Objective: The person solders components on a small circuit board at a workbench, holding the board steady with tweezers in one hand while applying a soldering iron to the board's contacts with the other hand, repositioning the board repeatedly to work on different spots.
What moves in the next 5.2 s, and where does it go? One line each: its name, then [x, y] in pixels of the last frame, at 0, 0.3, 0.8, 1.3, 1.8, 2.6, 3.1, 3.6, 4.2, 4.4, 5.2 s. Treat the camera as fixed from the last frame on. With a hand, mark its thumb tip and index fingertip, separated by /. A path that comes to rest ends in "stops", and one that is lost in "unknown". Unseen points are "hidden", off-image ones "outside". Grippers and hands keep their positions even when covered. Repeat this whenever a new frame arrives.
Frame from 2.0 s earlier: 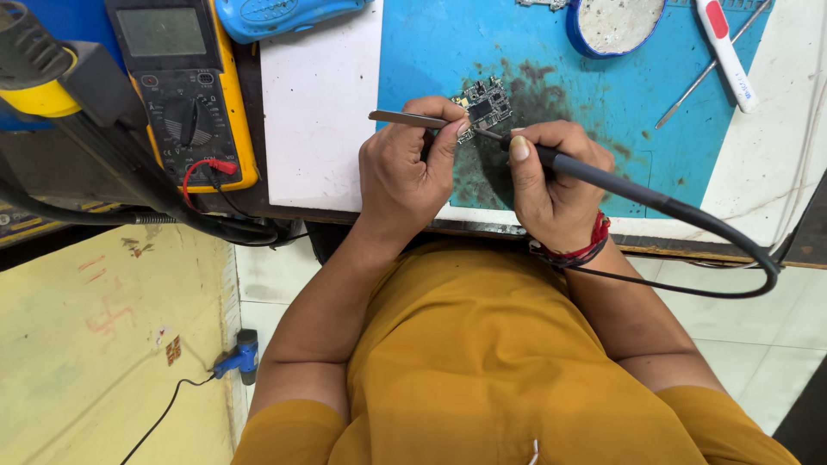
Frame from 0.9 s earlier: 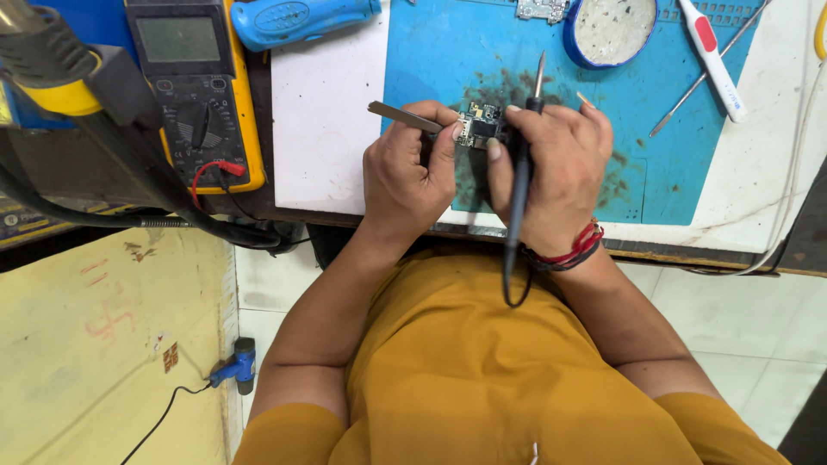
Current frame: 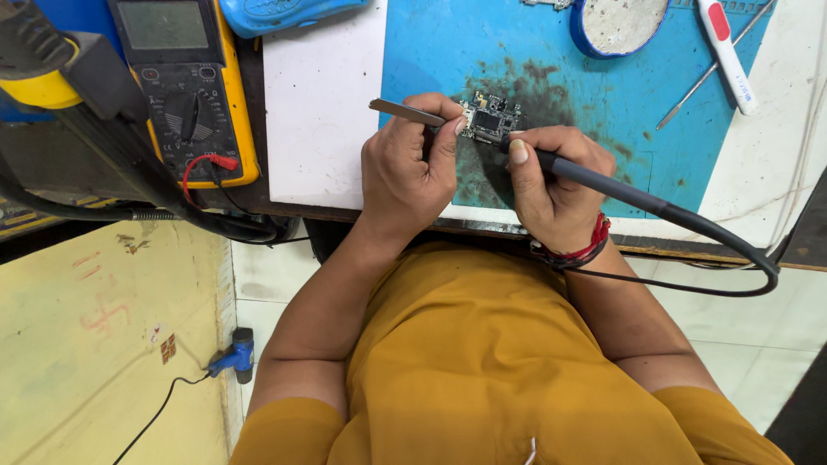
small circuit board: [488, 120] [489, 120] [489, 120] [488, 120] [487, 120] [489, 120] [488, 120] [488, 120] [487, 120] [487, 119] [475, 108]
dark gray corded soldering iron: [584, 176] [583, 178] [581, 182] [579, 183] [572, 196] [570, 198] [569, 199] [568, 199] [568, 197] [569, 195] [522, 186]
right hand: [517, 139]/[520, 141] [515, 139]/[521, 142] [511, 143]/[517, 143] [514, 143]/[517, 148] [511, 155]/[517, 155] [509, 155]/[516, 155] [509, 158]/[516, 158] [509, 156]/[517, 159] [507, 154]/[516, 157] [509, 154]/[516, 154] [500, 137]/[500, 116]

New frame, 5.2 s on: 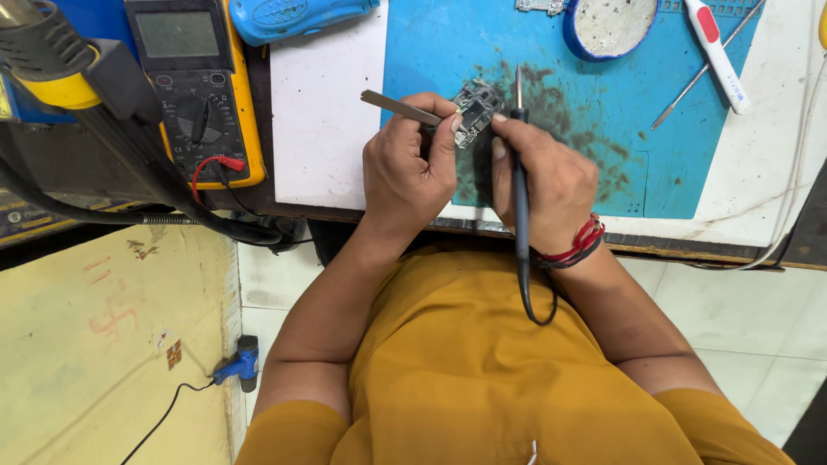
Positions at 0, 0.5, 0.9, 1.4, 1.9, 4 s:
metal tweezers: [410, 111] [418, 119] [427, 130] [429, 131] [429, 128] [414, 119]
dark gray corded soldering iron: [521, 187] [543, 176] [552, 182] [562, 211] [556, 210] hidden
right hand: [499, 139]/[498, 119] [511, 137]/[535, 96] [520, 144]/[537, 124] [517, 164]/[526, 171] [515, 163]/[521, 169] unknown

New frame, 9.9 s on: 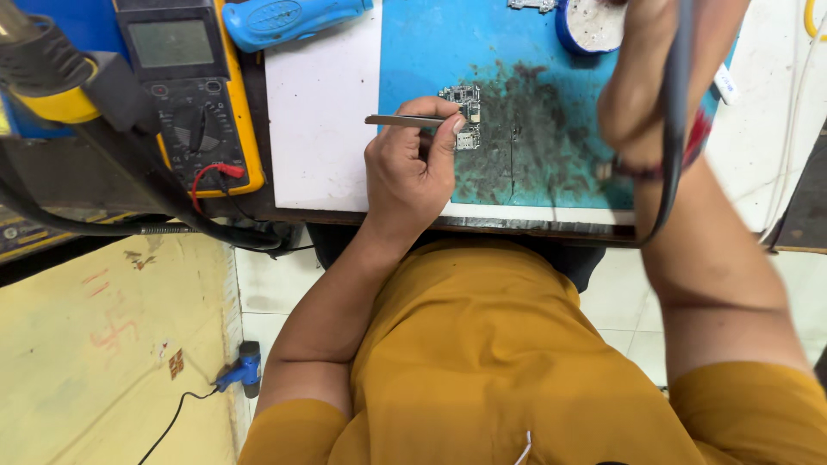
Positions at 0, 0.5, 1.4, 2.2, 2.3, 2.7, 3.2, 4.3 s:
metal tweezers: [415, 121] [409, 126] [384, 129] [370, 116] [385, 106] [402, 114] stops
dark gray corded soldering iron: hidden [569, 199] [561, 188] [547, 146] [576, 146] [567, 216] [561, 212] [553, 212]
left hand: [459, 117]/[454, 110] [453, 119]/[448, 111] [433, 121]/[427, 110] [417, 112]/[405, 97] [432, 107]/[422, 94] [449, 114]/[439, 112] stops

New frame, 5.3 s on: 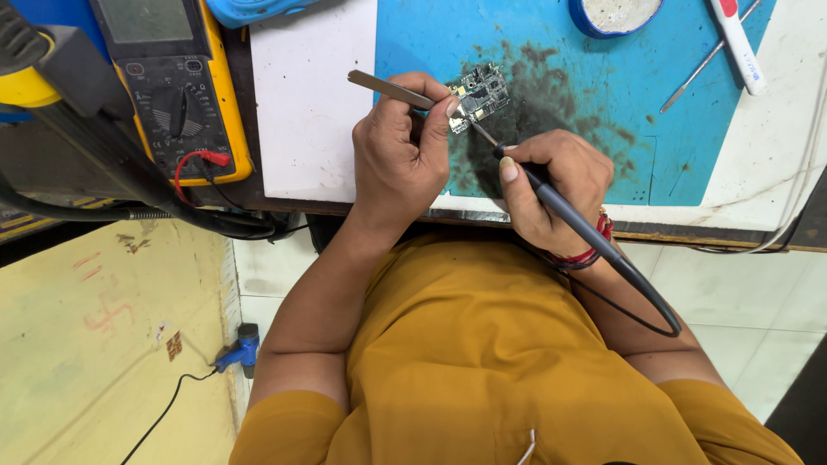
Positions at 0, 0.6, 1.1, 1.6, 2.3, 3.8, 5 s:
small circuit board: [476, 98] [476, 98] [474, 98] [475, 98] [474, 99] [475, 99] [481, 120]
dark gray corded soldering iron: [557, 204] [557, 204] [556, 204] [556, 205] [554, 206] [505, 154] [579, 177]
right hand: [509, 158]/[518, 157] [508, 158]/[518, 157] [509, 159]/[518, 157] [508, 159]/[518, 157] [507, 159]/[517, 158] [494, 125]/[485, 79] [512, 133]/[517, 138]

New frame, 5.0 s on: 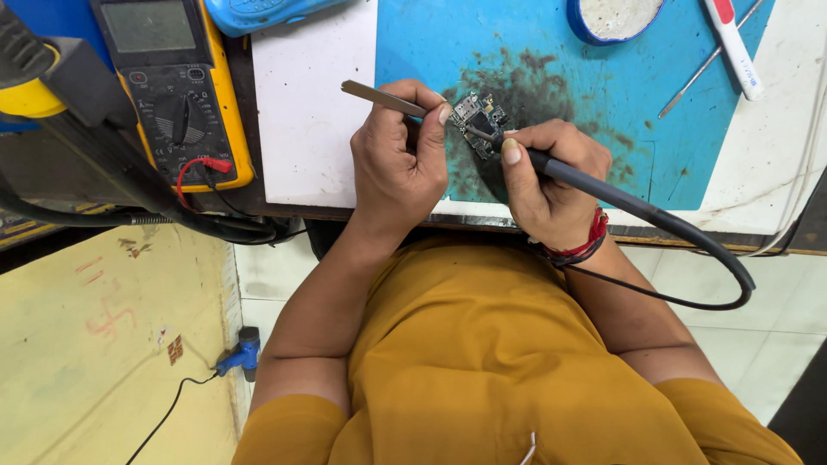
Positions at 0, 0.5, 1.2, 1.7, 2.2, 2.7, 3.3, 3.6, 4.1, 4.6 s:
dark gray corded soldering iron: [579, 181] [577, 180] [576, 185] [569, 186] [568, 187] [570, 186] [570, 199] [565, 197] stops
right hand: [511, 138]/[517, 142] [509, 138]/[515, 143] [508, 139]/[515, 144] [502, 141]/[512, 144] [503, 140]/[512, 145] [502, 140]/[512, 145] [511, 152]/[522, 149] [503, 156]/[515, 152] stops

